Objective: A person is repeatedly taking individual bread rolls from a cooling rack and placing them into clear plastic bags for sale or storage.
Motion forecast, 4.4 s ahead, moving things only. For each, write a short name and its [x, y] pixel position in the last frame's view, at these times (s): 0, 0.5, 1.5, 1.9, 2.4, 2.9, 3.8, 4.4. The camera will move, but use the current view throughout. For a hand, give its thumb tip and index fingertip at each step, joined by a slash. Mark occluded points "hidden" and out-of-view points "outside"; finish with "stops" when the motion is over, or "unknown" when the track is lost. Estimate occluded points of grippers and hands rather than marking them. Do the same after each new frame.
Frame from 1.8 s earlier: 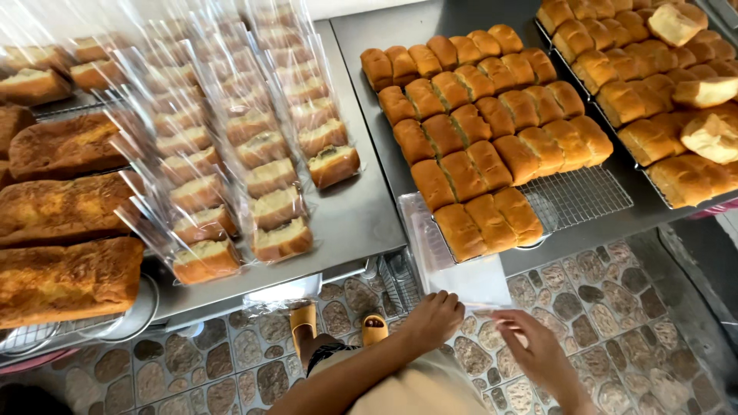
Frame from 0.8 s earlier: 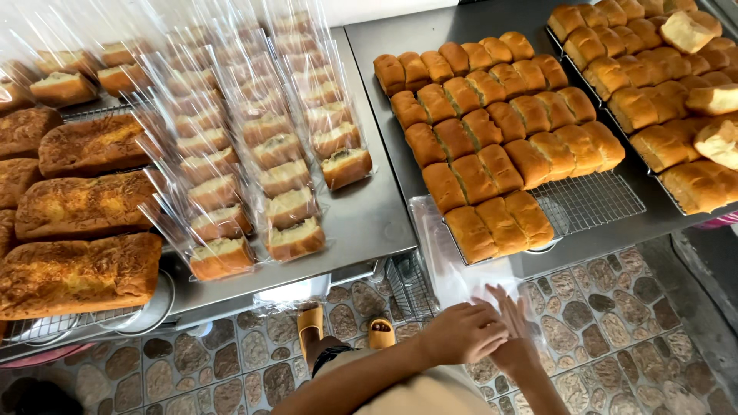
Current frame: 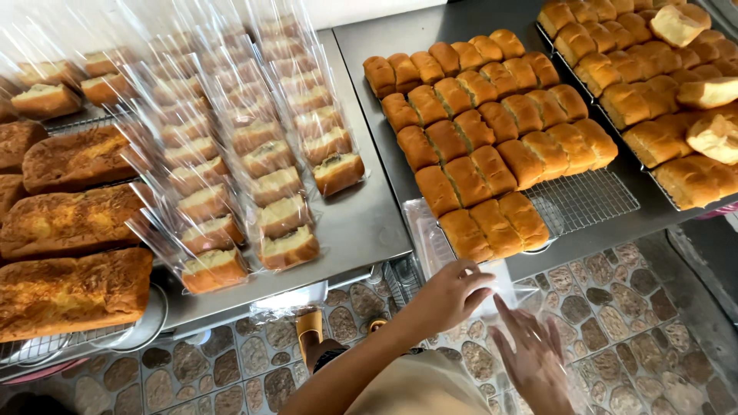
golden bread roll: [524, 220] [524, 220] [530, 216] [605, 225] [463, 259] [445, 249] [452, 240] [449, 242]
clear plastic bag: [533, 340] [525, 327] [377, 203] [382, 196] [396, 200] [434, 229] [452, 220] [450, 230]
left hand: [488, 296]/[494, 281] [471, 289]/[469, 272] [323, 213]/[321, 207] [326, 210]/[326, 205] [330, 209]/[327, 199] [362, 234]/[363, 226] [422, 267]/[426, 240] [427, 273]/[429, 244]
right hand: [493, 331]/[498, 297] [479, 325]/[482, 286] [531, 235]/[553, 226] [636, 241]/[605, 204] [480, 272]/[462, 257] [472, 267]/[454, 228] [433, 266]/[451, 246] [464, 262]/[467, 238]

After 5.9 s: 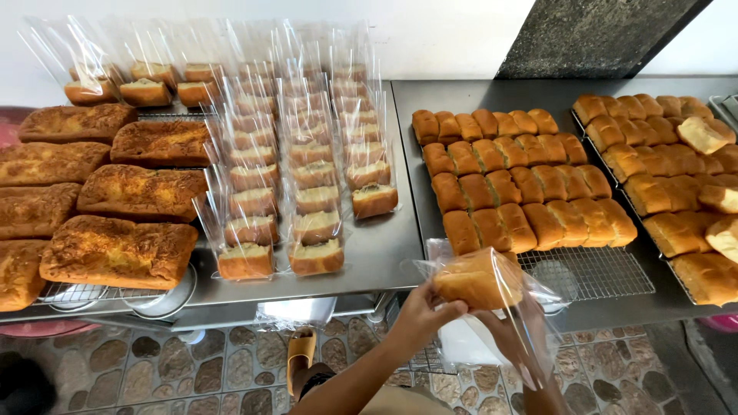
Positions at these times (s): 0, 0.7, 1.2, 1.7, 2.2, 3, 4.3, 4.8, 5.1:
golden bread roll: [477, 282] [467, 305] [381, 241] [395, 257] [382, 225] stops
clear plastic bag: [496, 302] [501, 328] [416, 220] [393, 234] [380, 200] stops
clear plastic bag: hidden hidden hidden hidden hidden [479, 311] [508, 368] [534, 395] [534, 395]
left hand: [464, 302]/[459, 272] [474, 336]/[468, 271] [395, 250]/[354, 216] [384, 282]/[375, 259] [390, 274]/[382, 250] [456, 354]/[457, 356] outside [497, 336]/[501, 326] [498, 340]/[498, 327]
right hand: [469, 309]/[496, 274] [491, 321]/[487, 294] [436, 276]/[440, 256] [406, 265]/[413, 249] [403, 247]/[411, 223] [520, 382]/[520, 366] [508, 347]/[490, 322] [497, 387]/[509, 350] [491, 375]/[505, 344]

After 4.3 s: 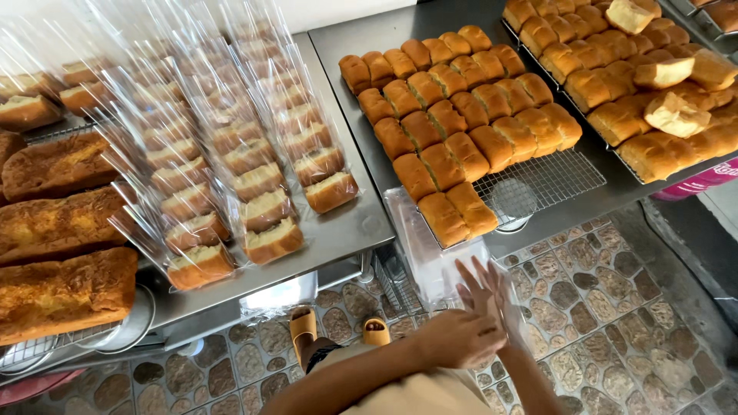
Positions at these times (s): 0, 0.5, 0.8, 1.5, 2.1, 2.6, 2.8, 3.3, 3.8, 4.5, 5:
golden bread roll: [473, 209] [473, 209] [473, 209] [473, 209] [473, 209] [475, 212] [479, 210] [505, 209] [450, 267] [441, 253] [417, 226]
clear plastic bag: [487, 297] [513, 316] [511, 317] [467, 295] [397, 265] [352, 224] [351, 223] [352, 216] [370, 216] [404, 220] [416, 192]
left hand: [495, 348]/[500, 340] [468, 272]/[471, 261] [468, 277]/[466, 264] [402, 265]/[399, 266] [356, 245]/[355, 244] [306, 229]/[302, 226] [302, 227]/[298, 225] [299, 226]/[297, 222] [307, 220]/[305, 216] [346, 238]/[347, 229] [379, 241]/[382, 222]
right hand: [483, 277]/[463, 258] [480, 317]/[483, 281] [471, 309]/[477, 277] [449, 320]/[440, 276] [445, 309]/[421, 294] [476, 224]/[482, 221] [480, 224]/[492, 215] [507, 232]/[508, 180] [477, 283]/[443, 255] [473, 272]/[445, 240] [423, 262]/[425, 228]

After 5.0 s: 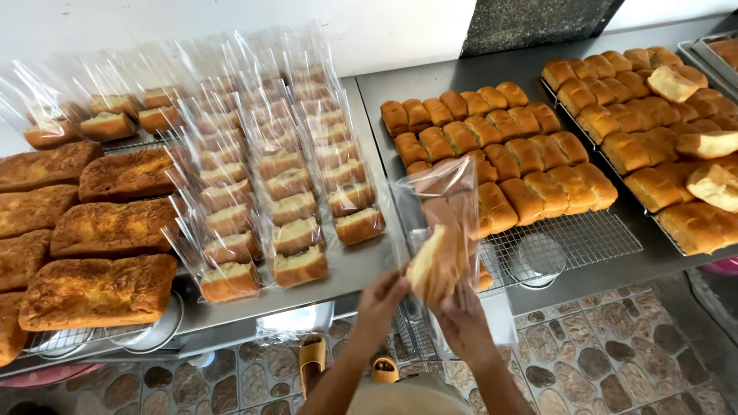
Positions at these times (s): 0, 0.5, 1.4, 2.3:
golden bread roll: [437, 266] [450, 266] [441, 266] [434, 291]
clear plastic bag: [439, 233] [456, 237] [448, 268] [469, 315]
left hand: [398, 276]/[403, 258] [422, 294]/[418, 263] [424, 287]/[428, 267] [440, 318]/[439, 260]
right hand: [440, 303]/[445, 269] [431, 299]/[447, 275] [440, 291]/[447, 276] [442, 315]/[454, 289]

